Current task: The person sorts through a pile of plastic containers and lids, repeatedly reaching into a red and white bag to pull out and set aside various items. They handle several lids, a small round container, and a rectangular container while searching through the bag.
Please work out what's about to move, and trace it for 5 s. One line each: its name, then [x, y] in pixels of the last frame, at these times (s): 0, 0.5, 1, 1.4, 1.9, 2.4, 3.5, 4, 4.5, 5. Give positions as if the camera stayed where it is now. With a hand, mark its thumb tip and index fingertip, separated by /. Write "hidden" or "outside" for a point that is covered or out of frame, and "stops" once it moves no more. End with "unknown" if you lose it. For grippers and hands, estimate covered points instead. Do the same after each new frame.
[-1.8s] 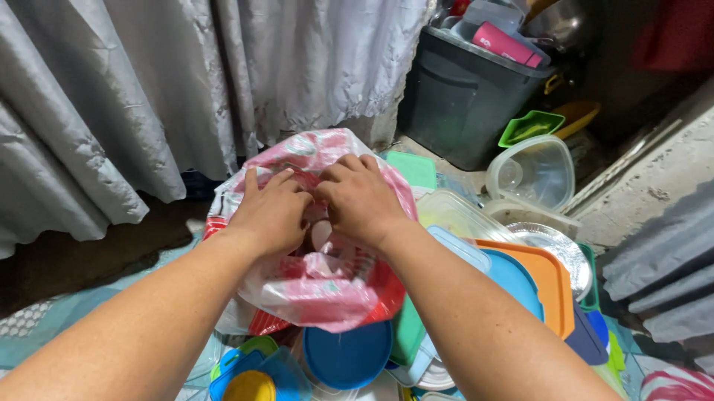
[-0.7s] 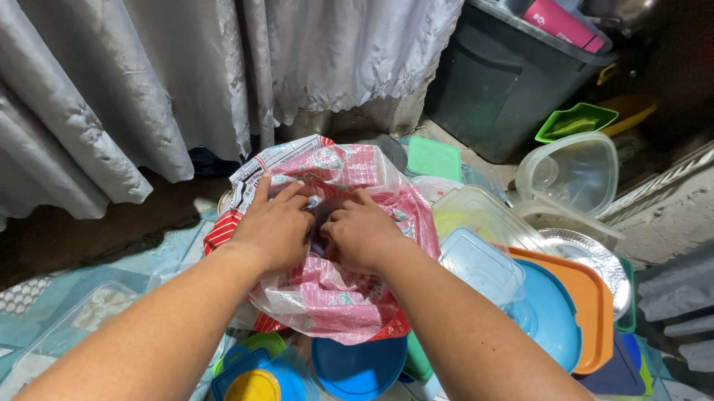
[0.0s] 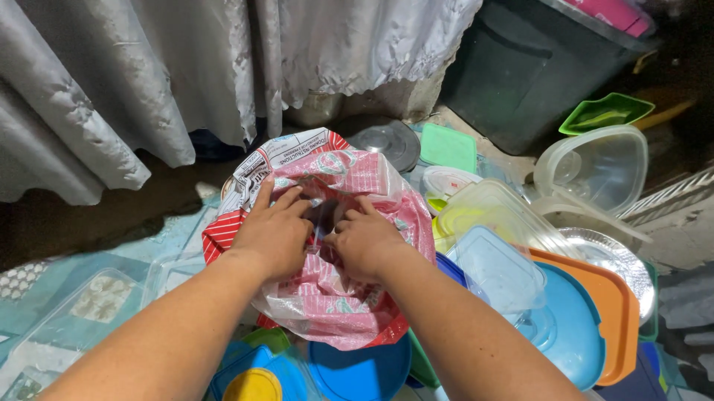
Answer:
red and white woven bag: [321, 247] [318, 248] [316, 250] [316, 251] [317, 249] [323, 252] [348, 297] [363, 293] [366, 266] [372, 269]
clear round plastic lid: hidden hidden hidden hidden hidden [329, 224] [355, 225] [412, 191] [505, 183] [555, 184]
left hand: [298, 243]/[302, 231] [295, 245]/[299, 236] [298, 251]/[292, 250] [296, 251]/[296, 240] [299, 252]/[296, 238] [310, 251]/[309, 224] [331, 216]/[329, 201] [371, 185]/[378, 164] [448, 184]/[442, 185] [497, 209]/[474, 172]
right hand: [351, 282]/[332, 248] [342, 279]/[328, 255] [341, 283]/[329, 257] [342, 287]/[325, 256] [342, 274]/[329, 248] [355, 287]/[338, 245] [401, 261]/[371, 218] [423, 253]/[429, 187] [475, 271]/[499, 176] [532, 246]/[554, 164]

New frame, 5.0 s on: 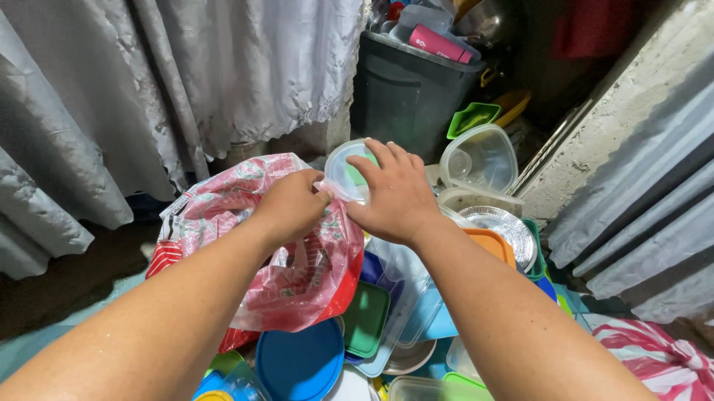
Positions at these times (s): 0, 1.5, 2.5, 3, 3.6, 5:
red and white woven bag: [266, 247] [254, 254] [254, 257] [250, 257] [248, 254] [243, 266]
left hand: [330, 191]/[321, 175] [269, 214]/[268, 204] [232, 239]/[235, 224] [227, 245]/[230, 232] [218, 250]/[228, 236] [217, 260]/[221, 260]
right hand: [352, 207]/[351, 159] [303, 224]/[288, 186] [263, 249]/[250, 234] [256, 250]/[243, 236] [260, 253]/[244, 238] [267, 279]/[256, 265]

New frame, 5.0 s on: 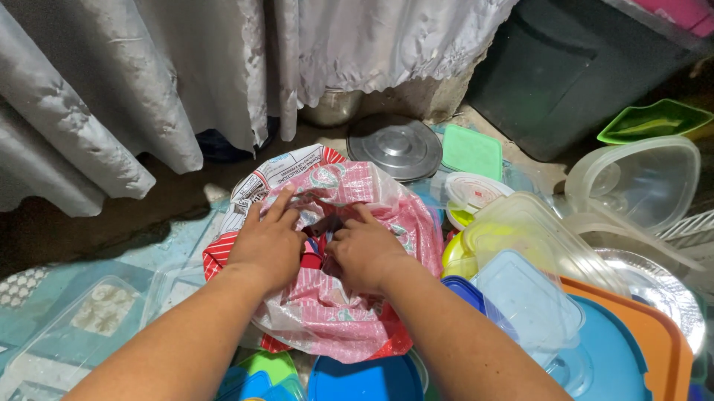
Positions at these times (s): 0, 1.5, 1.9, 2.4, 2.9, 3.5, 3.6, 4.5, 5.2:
red and white woven bag: [324, 258] [318, 258] [319, 260] [320, 255] [332, 254] [353, 272] [355, 273] [396, 330] [441, 381]
dark blue octagonal lid: hidden hidden hidden [309, 248] [322, 243] [348, 220] [351, 211] [392, 212] [397, 206]
left hand: [294, 246]/[298, 242] [301, 252]/[291, 233] [296, 257]/[294, 223] [291, 249]/[287, 229] [310, 255]/[295, 223] [314, 244]/[319, 203] [315, 238]/[319, 203] [374, 230]/[363, 214] [368, 181]/[366, 156]
right hand: [351, 285]/[340, 259] [342, 283]/[331, 260] [339, 279]/[328, 262] [344, 275]/[330, 252] [360, 259]/[352, 245] [384, 267]/[380, 238] [388, 264]/[387, 240] [429, 260]/[436, 228] [495, 188]/[522, 119]

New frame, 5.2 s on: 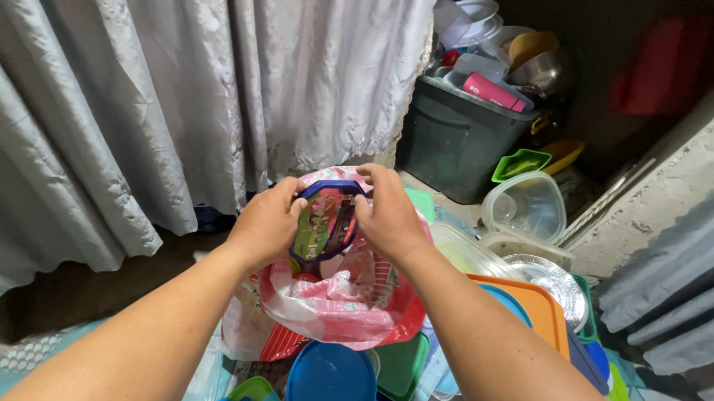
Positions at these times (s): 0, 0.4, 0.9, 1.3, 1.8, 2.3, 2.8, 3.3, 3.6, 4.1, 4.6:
red and white woven bag: [335, 273] [335, 273] [335, 273] [335, 273] [338, 259] [333, 261] [324, 260] [313, 262] [310, 261] [304, 263] [297, 262]
dark blue octagonal lid: [326, 221] [346, 191] [359, 159] [357, 160] [479, 223] [409, 282] stops
left hand: [303, 199]/[303, 191] [335, 178]/[335, 170] [351, 169]/[348, 118] [354, 188]/[344, 135] [375, 228]/[373, 189] [354, 233]/[354, 204] [325, 247]/[325, 232] [299, 254]/[299, 235] [292, 256]/[295, 237] [291, 260]/[293, 249] [282, 266]/[286, 257]
right hand: [358, 196]/[361, 167] [370, 177]/[370, 156] [390, 153]/[393, 133] [391, 177]/[379, 148] [419, 216]/[408, 198] [395, 240]/[388, 230] [367, 247]/[354, 232] [329, 255]/[320, 246] [322, 261]/[315, 250] [313, 274]/[316, 262] [309, 274]/[309, 263]

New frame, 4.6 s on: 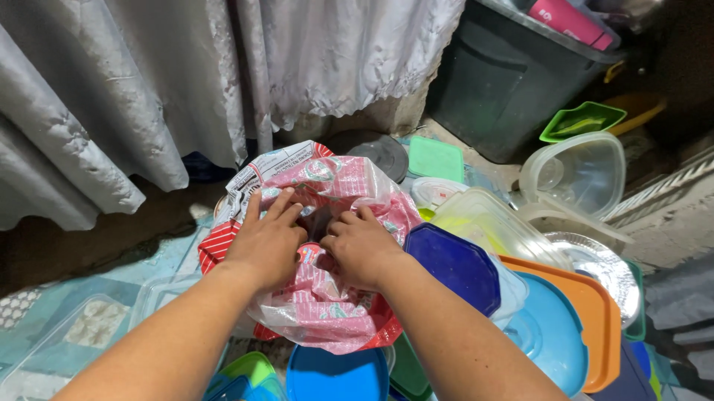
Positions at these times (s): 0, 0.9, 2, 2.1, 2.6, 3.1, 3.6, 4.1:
red and white woven bag: [312, 252] [301, 253] [306, 249] [308, 247] [326, 259] [336, 282] [338, 276] [342, 281]
small red round lid: hidden hidden [311, 230] [315, 227] [343, 221] [378, 204] [452, 232] [529, 327]
left hand: [293, 254]/[298, 241] [286, 255]/[282, 252] [301, 243]/[297, 225] [305, 239]/[300, 230] [328, 221]/[324, 213] [356, 200]/[352, 188] [374, 233]/[376, 222] [342, 260]/[352, 239]
right hand: [329, 267]/[328, 250] [332, 285]/[321, 266] [339, 276]/[330, 259] [348, 279]/[337, 261] [367, 269]/[365, 254] [400, 192]/[416, 170] [477, 203]/[452, 186] [466, 252]/[428, 243]

